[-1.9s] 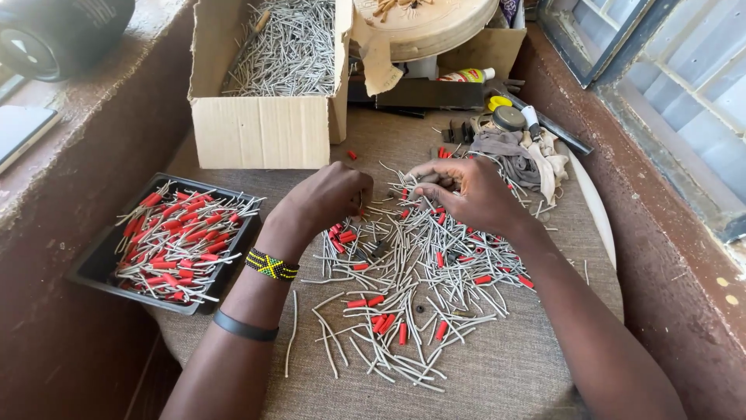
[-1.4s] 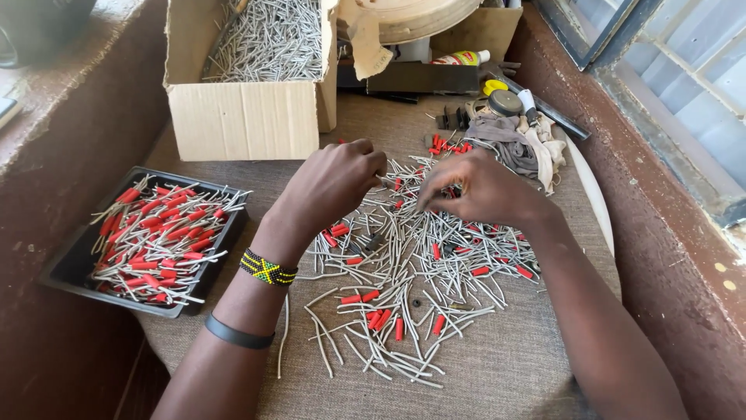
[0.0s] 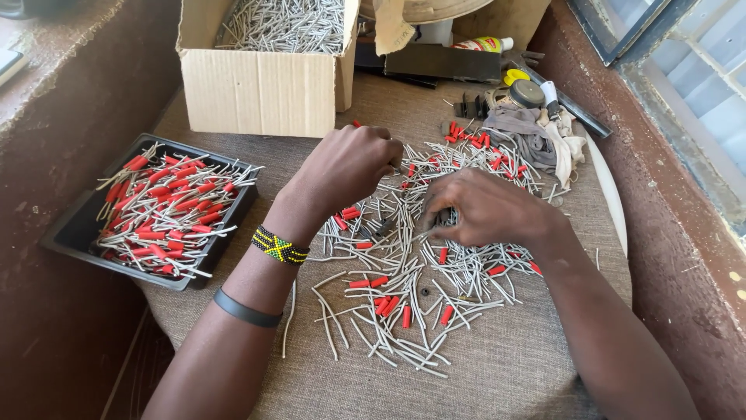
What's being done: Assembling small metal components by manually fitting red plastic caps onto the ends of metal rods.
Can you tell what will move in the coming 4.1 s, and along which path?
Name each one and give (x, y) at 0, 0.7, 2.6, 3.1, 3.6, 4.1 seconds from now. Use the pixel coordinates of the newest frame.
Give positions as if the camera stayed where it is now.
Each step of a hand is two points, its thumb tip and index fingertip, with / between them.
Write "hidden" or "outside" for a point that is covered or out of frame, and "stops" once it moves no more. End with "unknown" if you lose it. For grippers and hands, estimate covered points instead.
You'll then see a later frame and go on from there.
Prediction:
red plastic cap: hidden hidden (425, 138) (454, 108) (423, 168) hidden
thin grey metal rod: hidden (391, 134) (427, 128) (460, 98) hidden hidden
left hand: (390, 171)/(390, 164) (403, 137)/(409, 134) (369, 403)/(369, 400) unknown
right hand: (426, 240)/(426, 228) (423, 193)/(411, 188) (431, 134)/(429, 124) (462, 110)/(460, 101) (425, 165)/(423, 153) (417, 233)/(409, 214)

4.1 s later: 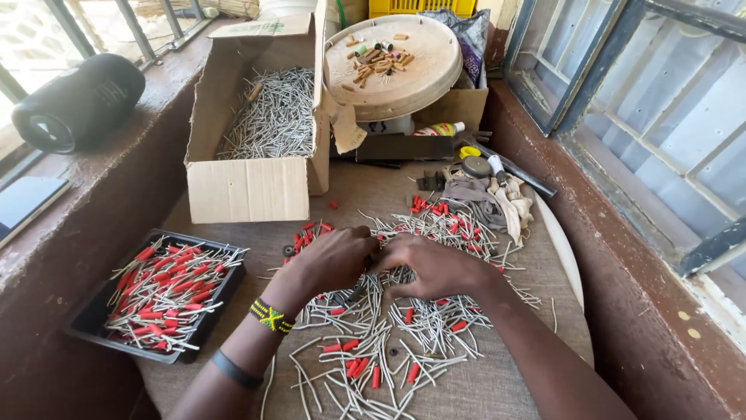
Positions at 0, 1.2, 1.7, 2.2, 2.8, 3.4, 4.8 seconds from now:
red plastic cap: hidden (386, 227) (370, 218) (368, 217) (370, 213) (383, 224) (370, 213)
thin grey metal rod: hidden (384, 220) (372, 208) (368, 208) (379, 210) hidden hidden
left hand: (360, 262)/(367, 259) (379, 238)/(376, 224) (376, 221)/(381, 217) (373, 218)/(380, 218) (368, 217)/(379, 206) (376, 229)/(385, 220) (364, 217)/(373, 215)
right hand: (384, 295)/(378, 278) (393, 223)/(392, 212) (396, 217)/(395, 207) (391, 224)/(386, 212) (404, 210)/(399, 203) (396, 221)/(384, 216) (394, 226)/(389, 215)

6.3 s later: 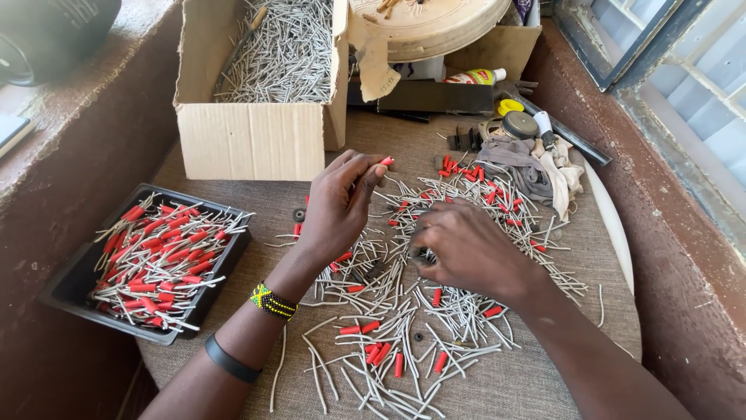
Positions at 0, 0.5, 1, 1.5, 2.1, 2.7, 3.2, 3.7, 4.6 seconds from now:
red plastic cap: (386, 162) (396, 172) (408, 184) (409, 189) (415, 195) (406, 195) (363, 169) hidden hidden
thin grey metal rod: hidden hidden hidden hidden hidden (391, 179) (358, 165) hidden hidden
thin grey metal rod: hidden (403, 220) (428, 180) (425, 185) (424, 189) (417, 187) (360, 163) hidden hidden
left hand: (379, 165)/(391, 161) (388, 174)/(401, 174) (398, 187)/(414, 181) (402, 189)/(417, 187) (410, 198)/(419, 202) (405, 174)/(413, 218) (355, 176)/(352, 194) (200, 205)/(195, 206) (396, 195)/(396, 193)
right hand: (412, 263)/(418, 252) (415, 223)/(406, 213) (443, 178)/(442, 174) (437, 178)/(433, 177) (430, 183)/(427, 180) (425, 180)/(419, 176) (466, 141)/(443, 148) (423, 224)/(420, 210) (449, 179)/(445, 170)

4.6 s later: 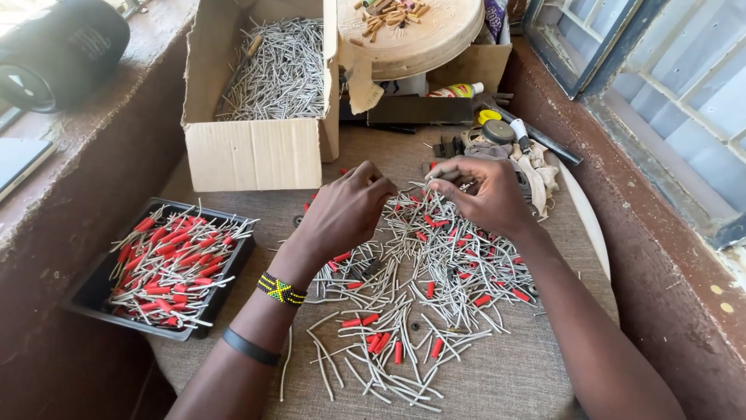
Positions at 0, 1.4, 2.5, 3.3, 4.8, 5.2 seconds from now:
red plastic cap: hidden (396, 168) (386, 162) (405, 179) stops
thin grey metal rod: (418, 184) (416, 166) (400, 160) (419, 181) (391, 183) (394, 180)
left hand: (387, 198)/(387, 196) (397, 173)/(394, 166) (383, 161)/(385, 160) (401, 176)/(399, 176) (410, 181)/(409, 173) (408, 186)/(404, 172)
right hand: (434, 181)/(430, 174) (438, 166)/(437, 162) (419, 295)/(415, 297) (441, 175)/(430, 170) (425, 179)/(423, 177) (416, 191)/(423, 152)

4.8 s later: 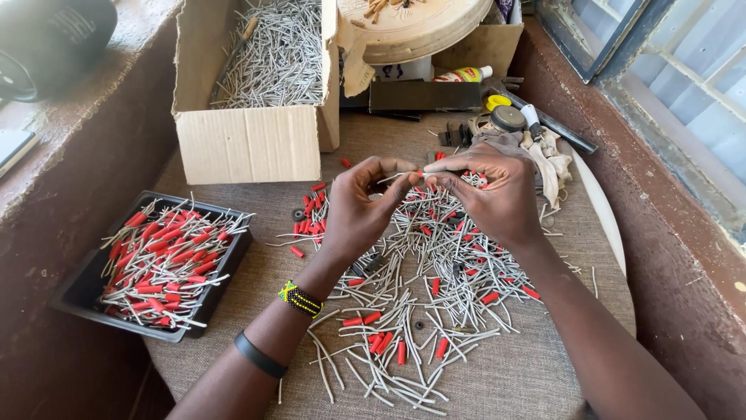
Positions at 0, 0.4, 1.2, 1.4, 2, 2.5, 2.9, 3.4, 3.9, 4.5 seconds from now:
red plastic cap: hidden hidden hidden hidden hidden (378, 285) (380, 254) (383, 216) (395, 182) (393, 178)
thin grey metal rod: hidden hidden hidden hidden hidden (395, 235) (400, 225) (415, 198) (417, 175) (416, 169)
left hand: (416, 174)/(414, 165) (413, 179)/(409, 164) (166, 251)/(178, 228) (162, 216)/(190, 190) (375, 221)/(394, 219) (367, 263)/(368, 256) (388, 293)/(389, 277) (378, 223)/(380, 213) (389, 189)/(390, 182) (390, 184)/(393, 177)
right hand: (431, 171)/(429, 169) (421, 184)/(430, 143) (423, 197)/(414, 182) (422, 204)/(413, 192) (404, 302)/(388, 275) (409, 243)/(403, 234) (420, 226)/(406, 223) (428, 196)/(419, 189) (437, 168)/(433, 165) (442, 165)/(437, 163)

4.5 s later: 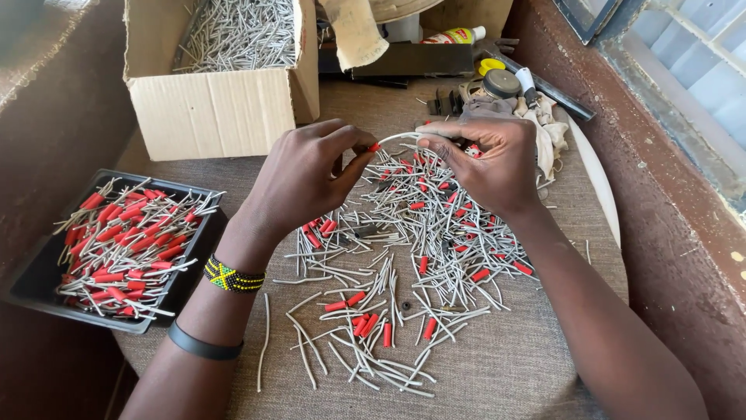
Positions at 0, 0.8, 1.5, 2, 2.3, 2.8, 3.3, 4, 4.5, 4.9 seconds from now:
red plastic cap: (374, 148) (390, 159) (379, 145) (372, 128) (370, 129) (370, 135) (371, 138) (374, 141) (378, 146) (384, 141)
thin grey metal rod: (399, 136) (410, 154) (398, 143) (387, 117) (385, 117) (386, 125) (387, 129) (389, 131) (392, 135) (402, 130)
thin grey metal rod: hidden hidden hidden hidden hidden hidden hidden hidden (315, 315) (412, 135)
left hand: (370, 154)/(373, 147) (390, 164)/(384, 162) (383, 148)/(371, 142) (374, 131)/(364, 129) (374, 133)/(363, 129) (374, 138)/(362, 138) (374, 141)/(364, 142) (377, 144)/(366, 145) (382, 149)/(372, 150) (388, 144)/(381, 141)
right hand: (427, 132)/(421, 130) (408, 152)/(401, 148) (406, 156)/(407, 130) (383, 232)/(376, 222) (382, 256)/(373, 246) (360, 298)/(350, 289) (349, 311)/(343, 300) (342, 304)/(341, 294) (338, 312)/(334, 303) (434, 138)/(424, 130)

